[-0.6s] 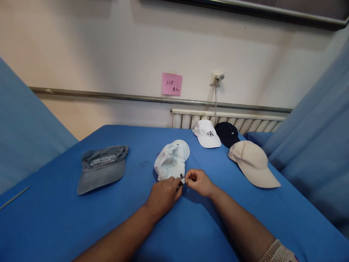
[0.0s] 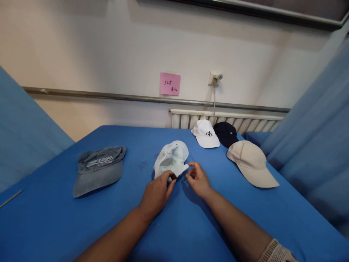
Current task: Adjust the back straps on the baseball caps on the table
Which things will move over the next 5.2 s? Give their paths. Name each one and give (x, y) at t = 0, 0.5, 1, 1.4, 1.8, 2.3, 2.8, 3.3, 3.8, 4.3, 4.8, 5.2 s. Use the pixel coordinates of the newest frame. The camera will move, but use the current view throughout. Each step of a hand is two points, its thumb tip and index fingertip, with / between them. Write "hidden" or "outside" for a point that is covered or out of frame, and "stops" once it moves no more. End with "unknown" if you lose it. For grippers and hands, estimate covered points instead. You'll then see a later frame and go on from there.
left hand: (174, 181)/(174, 177) (174, 179)/(174, 175) (174, 179)/(175, 173) (175, 183)/(177, 170) (175, 181)/(180, 176) (178, 181)/(175, 174) (178, 180)/(176, 175) (179, 177)/(176, 175) (181, 177)/(175, 177) stops
right hand: (185, 175)/(186, 166) (182, 177)/(188, 160) (180, 178)/(182, 163) (180, 174)/(181, 169) (178, 176)/(179, 172) (179, 177)/(182, 171) (180, 174)/(181, 177) (180, 175)/(183, 181) (180, 174)/(183, 179) (179, 176)/(184, 176) stops

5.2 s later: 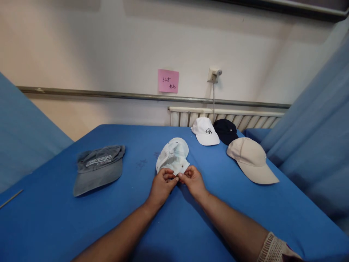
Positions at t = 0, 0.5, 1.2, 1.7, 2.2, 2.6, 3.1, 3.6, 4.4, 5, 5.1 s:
light blue baseball cap: (173, 156) (173, 157) (173, 156) (173, 156) (173, 156) (172, 156) (170, 156) (187, 154) (188, 158) stops
left hand: (180, 177)/(173, 174) (180, 176)/(172, 172) (178, 181)/(181, 173) (179, 180)/(182, 174) (177, 179)/(180, 173) (177, 181)/(179, 175) (174, 177)/(176, 176) (170, 172)/(174, 172) (175, 178)/(178, 167) (174, 168)/(173, 169) (174, 168)/(173, 168)

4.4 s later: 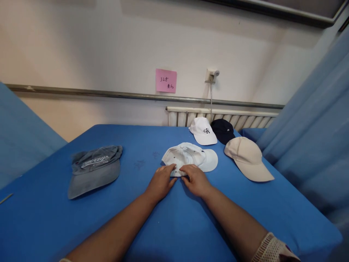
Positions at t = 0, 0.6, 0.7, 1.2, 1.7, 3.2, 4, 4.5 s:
left hand: (174, 178)/(176, 167) (173, 167)/(171, 168) (173, 168)/(172, 168) (174, 171)/(176, 166) (172, 165)/(173, 165) (171, 184)/(179, 175) (175, 175)/(171, 180) (172, 176)/(166, 180)
right hand: (184, 178)/(179, 172) (180, 176)/(180, 172) (180, 175)/(179, 173) (181, 170)/(179, 170) (178, 176)/(176, 168) (181, 186)/(178, 186) (183, 182)/(178, 182) (182, 181)/(176, 180)

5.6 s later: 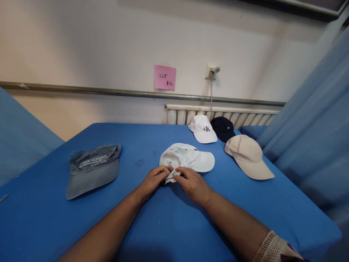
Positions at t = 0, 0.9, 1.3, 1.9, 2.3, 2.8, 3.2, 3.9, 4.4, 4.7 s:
left hand: (172, 172)/(171, 176) (174, 173)/(169, 179) (175, 175)/(172, 178) (174, 176)/(177, 172) (177, 177)/(178, 174) (178, 175)/(177, 173) (178, 174)/(176, 172) (177, 177)/(177, 178) stops
right hand: (178, 181)/(172, 178) (180, 180)/(173, 179) (179, 181)/(172, 179) (182, 175)/(183, 178) (182, 174)/(183, 173) (182, 178)/(183, 178) (185, 177)/(185, 176) (184, 175)/(181, 174) (186, 180)/(183, 180) (184, 179)/(182, 171)

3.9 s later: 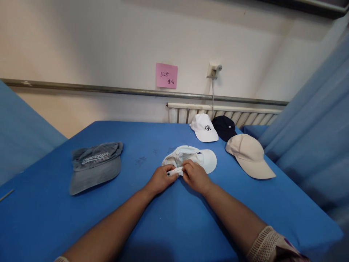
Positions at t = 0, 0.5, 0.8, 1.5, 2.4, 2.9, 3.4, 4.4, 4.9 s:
light blue baseball cap: (187, 160) (188, 160) (187, 160) (187, 158) (186, 162) (190, 165) (185, 163) (180, 167) (179, 170)
left hand: (178, 175)/(178, 175) (176, 174)/(178, 176) (177, 175)/(179, 176) (172, 176)/(175, 176) (167, 164)/(164, 165) (177, 174)/(174, 173) (169, 164)/(172, 167) (167, 166)/(175, 163) (159, 161)/(165, 160)
right hand: (185, 173)/(182, 172) (187, 177)/(184, 178) (185, 177)/(182, 169) (188, 173)/(185, 170) (180, 178)/(179, 175) (181, 180)/(181, 180) (182, 180)/(184, 183) (180, 172)/(181, 168) (187, 182)/(189, 184)

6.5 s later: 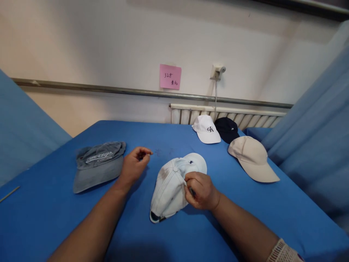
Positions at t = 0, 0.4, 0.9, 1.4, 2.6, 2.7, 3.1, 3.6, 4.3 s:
light blue baseball cap: (174, 186) (175, 185) (169, 179) (169, 179) (174, 187) (174, 187) (170, 187) stops
left hand: (153, 158)/(152, 155) (163, 172)/(165, 166) (156, 160)/(154, 158) (156, 159)/(154, 157) (161, 164)/(162, 159) (165, 171)/(165, 165) (167, 170)/(163, 173) (170, 171)/(167, 172) (165, 167)/(161, 169)
right hand: (188, 188)/(187, 190) (188, 187)/(188, 188) (198, 166)/(196, 165) (186, 169)/(182, 162) (195, 169)/(195, 169) (195, 168)/(195, 168) (187, 174)/(185, 169) (177, 175)/(175, 174) (185, 173)/(182, 174)

